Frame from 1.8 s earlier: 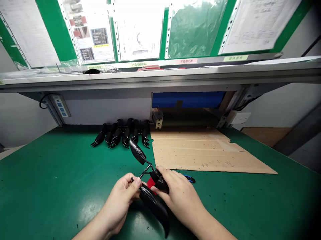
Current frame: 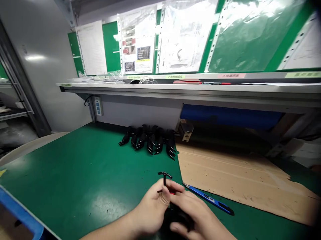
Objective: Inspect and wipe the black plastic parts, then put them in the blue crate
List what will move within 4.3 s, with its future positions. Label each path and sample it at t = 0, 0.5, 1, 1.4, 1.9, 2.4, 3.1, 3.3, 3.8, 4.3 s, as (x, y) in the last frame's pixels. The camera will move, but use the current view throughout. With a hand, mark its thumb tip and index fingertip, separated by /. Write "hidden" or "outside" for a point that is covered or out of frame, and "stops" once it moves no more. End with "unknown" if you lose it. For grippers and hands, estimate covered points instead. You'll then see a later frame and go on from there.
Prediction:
blue utility knife: (209, 199) (209, 199) (209, 199) (209, 199) (208, 186) (223, 197) (223, 202) (223, 204) (226, 204) (230, 204)
long curved black plastic part: (178, 219) (178, 206) (178, 194) (168, 198) (172, 207) (173, 216) (177, 226) (176, 225) (173, 210) (169, 207)
long curved black plastic part: hidden hidden hidden (162, 194) (182, 203) hidden hidden hidden (181, 208) (179, 213)
black plastic runner: (165, 180) (118, 152) hidden hidden hidden hidden hidden hidden hidden hidden
left hand: (169, 182)/(179, 187) (115, 146)/(122, 147) (184, 200)/(185, 185) (170, 183)/(174, 183) (176, 193)/(182, 207) (182, 203)/(181, 224) (184, 212)/(184, 232) (184, 213)/(181, 232) (177, 196)/(177, 197) (177, 194)/(176, 195)

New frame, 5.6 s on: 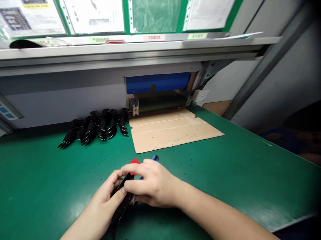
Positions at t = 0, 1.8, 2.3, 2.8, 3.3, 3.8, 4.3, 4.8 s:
blue utility knife: (150, 164) hidden hidden (206, 175) (157, 148) (161, 155) (145, 168) (151, 170)
short curved black plastic part: hidden hidden hidden (128, 170) (115, 172) (118, 180) (118, 178) (111, 168)

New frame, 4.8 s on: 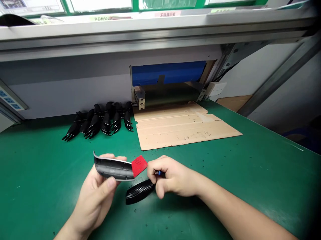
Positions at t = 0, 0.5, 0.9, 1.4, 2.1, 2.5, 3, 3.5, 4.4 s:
blue utility knife: (159, 173) (170, 155) (171, 156) (174, 157) hidden hidden (158, 172) (167, 174) (157, 177)
short curved black plastic part: (114, 168) (128, 194) (102, 175) (100, 183) (101, 185) (101, 186) (99, 186) (100, 184) (124, 182)
short curved black plastic part: (139, 192) (142, 187) (123, 166) (124, 173) (122, 174) (123, 175) (122, 172) (123, 171) (127, 179)
left hand: (115, 173)/(110, 157) (145, 200)/(142, 191) (123, 171)/(118, 155) (120, 181)/(115, 161) (118, 181)/(114, 162) (119, 180)/(114, 163) (119, 179)/(113, 162) (122, 177)/(116, 160) (120, 173)/(118, 148)
right hand: (154, 199)/(157, 187) (149, 173)/(143, 177) (140, 188)/(138, 162) (142, 187)/(150, 173) (146, 186)/(142, 172) (147, 184)/(146, 180) (157, 186)/(155, 182) (149, 172)/(151, 172) (141, 189)/(138, 189)

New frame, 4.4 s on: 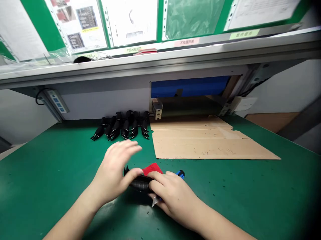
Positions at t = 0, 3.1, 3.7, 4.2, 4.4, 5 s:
red wiping cloth: (152, 169) (152, 169) (152, 169) (162, 156) (163, 164) (146, 177)
blue utility knife: (171, 185) (195, 171) (193, 175) stops
black plastic runner: hidden hidden (97, 144) (119, 167) (121, 169) (128, 178)
long curved black plastic part: hidden hidden (99, 174) (113, 199) (110, 197) (100, 204)
long curved black plastic part: hidden hidden (103, 172) (120, 204) (121, 203) (116, 220)
short curved black plastic part: hidden hidden (97, 117) (125, 144) (126, 149) (139, 158)
short curved black plastic part: hidden hidden (103, 127) (130, 153) (134, 159) (139, 182)
left hand: (141, 170)/(139, 150) (103, 126)/(99, 126) (108, 145)/(108, 139) (124, 165)/(134, 158) (128, 165)/(141, 165) (137, 179)/(131, 203)
right hand: (155, 192)/(152, 192) (170, 178)/(165, 169) (160, 176)/(154, 162) (171, 147)/(156, 148) (164, 156)/(157, 155) (151, 181)/(139, 178)

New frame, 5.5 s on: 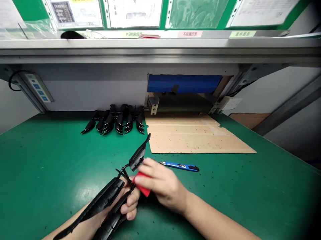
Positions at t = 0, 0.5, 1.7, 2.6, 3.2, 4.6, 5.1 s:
red wiping cloth: (143, 184) (155, 160) (146, 176) stops
black plastic runner: (125, 175) (128, 178) (134, 193) (132, 166) (133, 161) (120, 155) (70, 146)
long curved black plastic part: (95, 205) (116, 214) (169, 224) (134, 203) (148, 171) hidden (137, 171)
long curved black plastic part: (113, 219) hidden hidden (112, 186) (120, 196) hidden hidden
short curved black plastic part: (139, 155) (144, 153) hidden (146, 143) (135, 141) hidden hidden
short curved black plastic part: (140, 172) (143, 168) (150, 192) (172, 155) hidden hidden hidden
left hand: (134, 176)/(138, 192) (136, 172)/(141, 178) (144, 197)/(140, 164) (122, 160)/(120, 173) (126, 160)/(121, 172) (121, 161)/(129, 154) (62, 136)/(77, 138)
right hand: (151, 178)/(138, 174) (154, 162)/(151, 164) (144, 210)/(147, 184) (160, 164)/(162, 164) (149, 174)/(146, 167) (137, 183)/(130, 169) unknown

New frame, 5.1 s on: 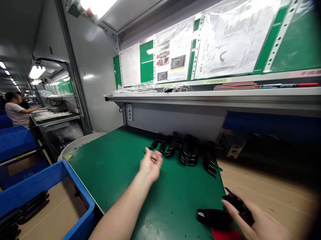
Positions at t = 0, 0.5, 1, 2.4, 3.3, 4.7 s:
long curved black plastic part: (215, 218) (212, 224) (208, 230) outside outside outside
left hand: (149, 149)/(157, 154) (208, 193)/(217, 198) (220, 211)/(225, 212) outside outside (233, 235)/(230, 228)

